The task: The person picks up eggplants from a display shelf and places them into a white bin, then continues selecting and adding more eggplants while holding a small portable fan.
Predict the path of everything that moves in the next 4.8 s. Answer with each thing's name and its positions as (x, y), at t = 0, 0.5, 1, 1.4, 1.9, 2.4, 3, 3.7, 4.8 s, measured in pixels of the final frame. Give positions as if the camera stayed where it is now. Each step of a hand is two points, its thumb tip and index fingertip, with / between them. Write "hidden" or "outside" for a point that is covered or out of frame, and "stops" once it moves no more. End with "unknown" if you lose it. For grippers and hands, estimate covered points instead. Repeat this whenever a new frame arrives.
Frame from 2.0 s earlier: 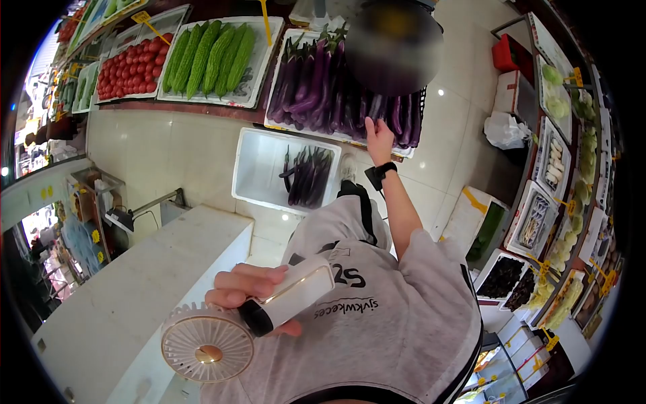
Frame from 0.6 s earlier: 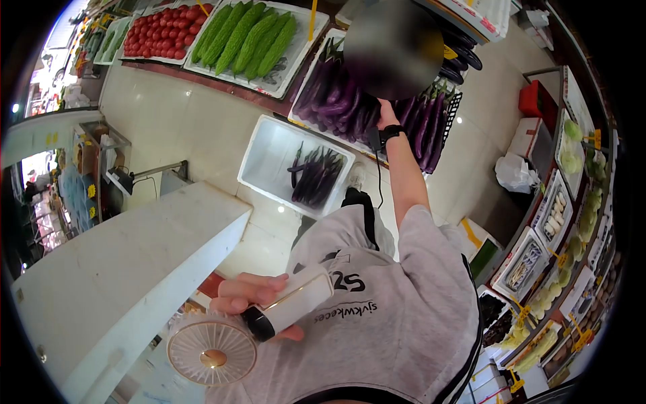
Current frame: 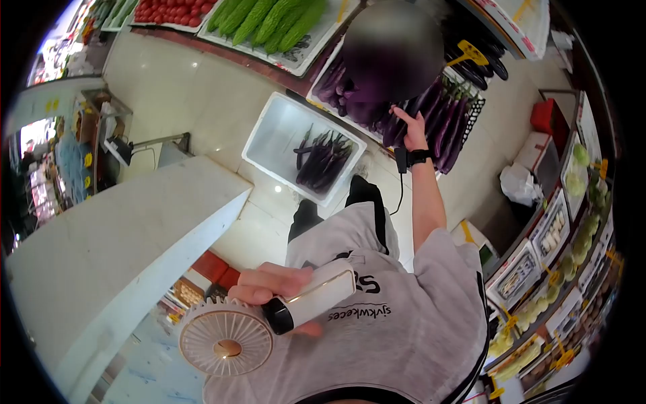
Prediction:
white portable fan: (273, 318) (182, 274) (215, 228) (228, 235) (259, 305) outside outside outside outside
bunch of dark purple eggplants: (410, 117) (245, 188) (308, 153) (333, 152) (383, 227) hidden hidden hidden hidden
left hand: (320, 333)/(263, 291) (211, 298)/(182, 255) (235, 243)/(213, 214) (246, 248)/(227, 214) (291, 325)/(264, 283) outside outside outside (347, 399)/outside
right hand: (397, 110)/(398, 105) (323, 201)/(327, 191) (311, 180)/(317, 178) (312, 178)/(326, 176) (362, 211)/(366, 206) (403, 211)/(403, 207) (361, 217)/(361, 212) (400, 229)/(397, 229) (443, 148)/(451, 142)

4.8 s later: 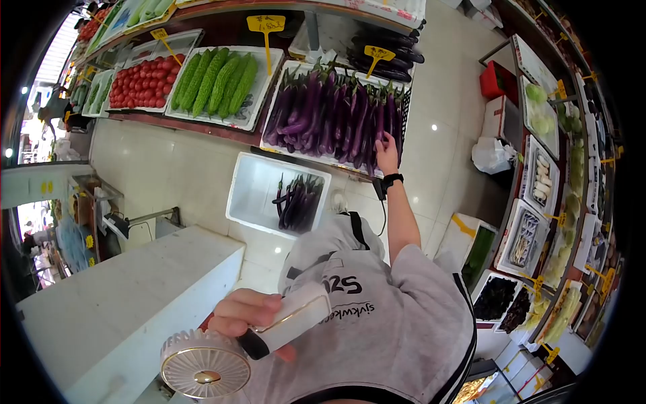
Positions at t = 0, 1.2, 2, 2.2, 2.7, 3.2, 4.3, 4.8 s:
white portable fan: (249, 345) (287, 335) (296, 332) (294, 331) (282, 304) (274, 294) (282, 294) (257, 315)
left hand: (297, 359)/(237, 323) (330, 349)/(287, 309) (335, 347)/(298, 301) (340, 341)/(291, 301) (338, 313)/(265, 276) (331, 305)/(257, 264) (332, 310)/(272, 257) (310, 319)/(239, 286)
right hand: (377, 143)/(384, 135) (369, 169)/(376, 173) (346, 141)/(352, 149) (343, 131)/(356, 132) (342, 120)/(348, 130) (346, 118)/(355, 118) (352, 141)/(361, 148) (305, 110)/(317, 110)

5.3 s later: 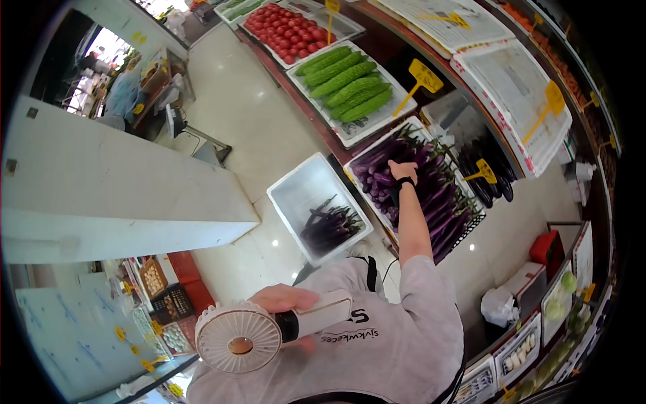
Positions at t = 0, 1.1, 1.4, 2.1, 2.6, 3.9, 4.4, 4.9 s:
white portable fan: (281, 327) (294, 314) (273, 299) (202, 233) (251, 233) (170, 245) (258, 253) (292, 255)
bunch of long purple eggplants: (402, 165) (418, 171) (388, 185) (301, 221) (346, 225) (315, 264) hidden hidden
left hand: (314, 348)/(289, 302) (319, 338)/(318, 287) (287, 329)/(296, 282) (208, 261)/(212, 220) (252, 239)/(252, 222) (184, 280)/(174, 221) (285, 283)/(260, 223) (324, 289)/(291, 222)
right hand: (391, 162)/(419, 166) (414, 181)/(420, 170) (383, 214)/(400, 195) (300, 242)/(315, 238) (321, 234)/(335, 238) (334, 289)/(333, 295) (412, 187)/(420, 188) (411, 167)/(430, 177)

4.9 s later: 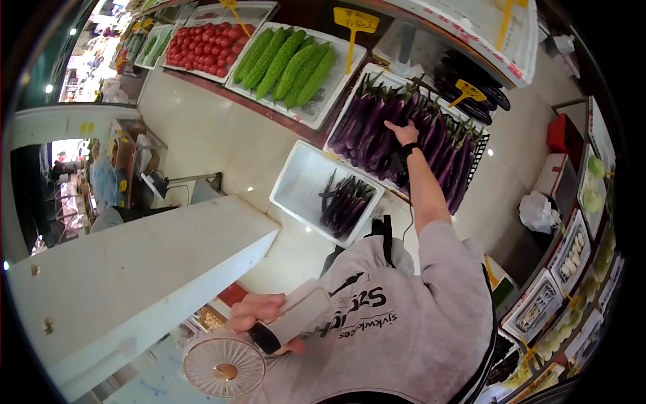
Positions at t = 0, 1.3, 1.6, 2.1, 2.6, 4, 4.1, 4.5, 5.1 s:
white portable fan: (261, 340) (253, 331) (220, 310) (242, 247) (268, 258) (275, 378) (275, 375) (271, 369) (273, 353)
bunch of curved purple eggplants: (398, 123) (359, 172) (300, 223) (332, 206) (345, 205) (365, 315) hidden hidden hidden
left hand: (309, 348)/(244, 319) (295, 346)/(239, 308) (249, 332)/(218, 292) (259, 265)/(241, 237) (283, 277)/(267, 245) (299, 388)/(281, 373) (301, 386)/(283, 371) (299, 382)/(277, 362) (305, 367)/(276, 340)
right hand: (387, 122)/(413, 121) (360, 178)/(364, 158) (313, 233)/(316, 213) (329, 217)/(348, 211) (333, 221)/(337, 222) (442, 207)/(459, 218) (442, 207)/(459, 215) (442, 195)/(460, 203) (444, 185)/(461, 195)

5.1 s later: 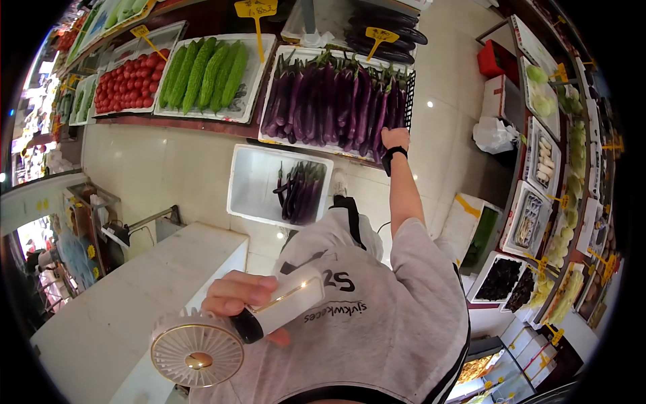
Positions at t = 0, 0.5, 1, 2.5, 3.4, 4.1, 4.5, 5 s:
white portable fan: (242, 327) (239, 317) (237, 319) (205, 231) (207, 239) (231, 331) (258, 354) (248, 341)
bunch of slender purple eggplants: (398, 112) (394, 110) (393, 114) (285, 181) (295, 176) (304, 201) hidden hidden
left hand: (294, 341)/(233, 303) (291, 335)/(231, 287) (288, 331)/(227, 292) (222, 242)/(199, 223) (229, 259)/(200, 225) (275, 350)/(226, 306) (302, 366)/(256, 334) (292, 359)/(241, 322)
right hand: (386, 128)/(405, 132) (386, 120)/(399, 127) (385, 124)/(394, 123) (292, 201)/(306, 195) (300, 202)/(304, 204) (349, 163)/(351, 159) (381, 140)/(389, 135) (398, 148)/(404, 147)

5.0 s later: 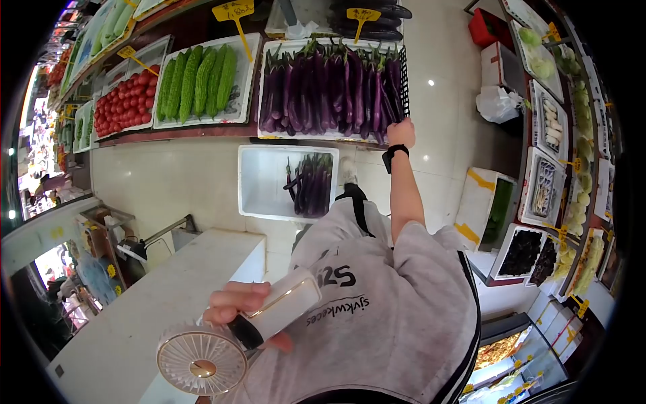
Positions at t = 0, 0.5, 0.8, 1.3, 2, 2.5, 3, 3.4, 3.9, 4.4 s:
white portable fan: (241, 334) (260, 333) (268, 318) (263, 321) (257, 306) (250, 306) (252, 301) (254, 298) (240, 306) (211, 261)
bunch of glossy purple eggplants: hidden hidden hidden (383, 91) (383, 91) (383, 91) (383, 91) (380, 94) (367, 102) (282, 195)
left hand: (294, 352)/(228, 313) (309, 346)/(249, 310) (315, 339)/(263, 291) (312, 338)/(255, 295) (308, 328)/(246, 276) (303, 324)/(238, 273) unknown
right hand: (398, 125)/(404, 123) (403, 122)/(413, 124) (411, 126)/(407, 129) (405, 121)/(418, 127) (375, 104)/(385, 104) (368, 97)/(383, 100) (363, 95)/(381, 91) (367, 97)/(378, 91) (353, 104)/(365, 96) (291, 203)/(286, 192)

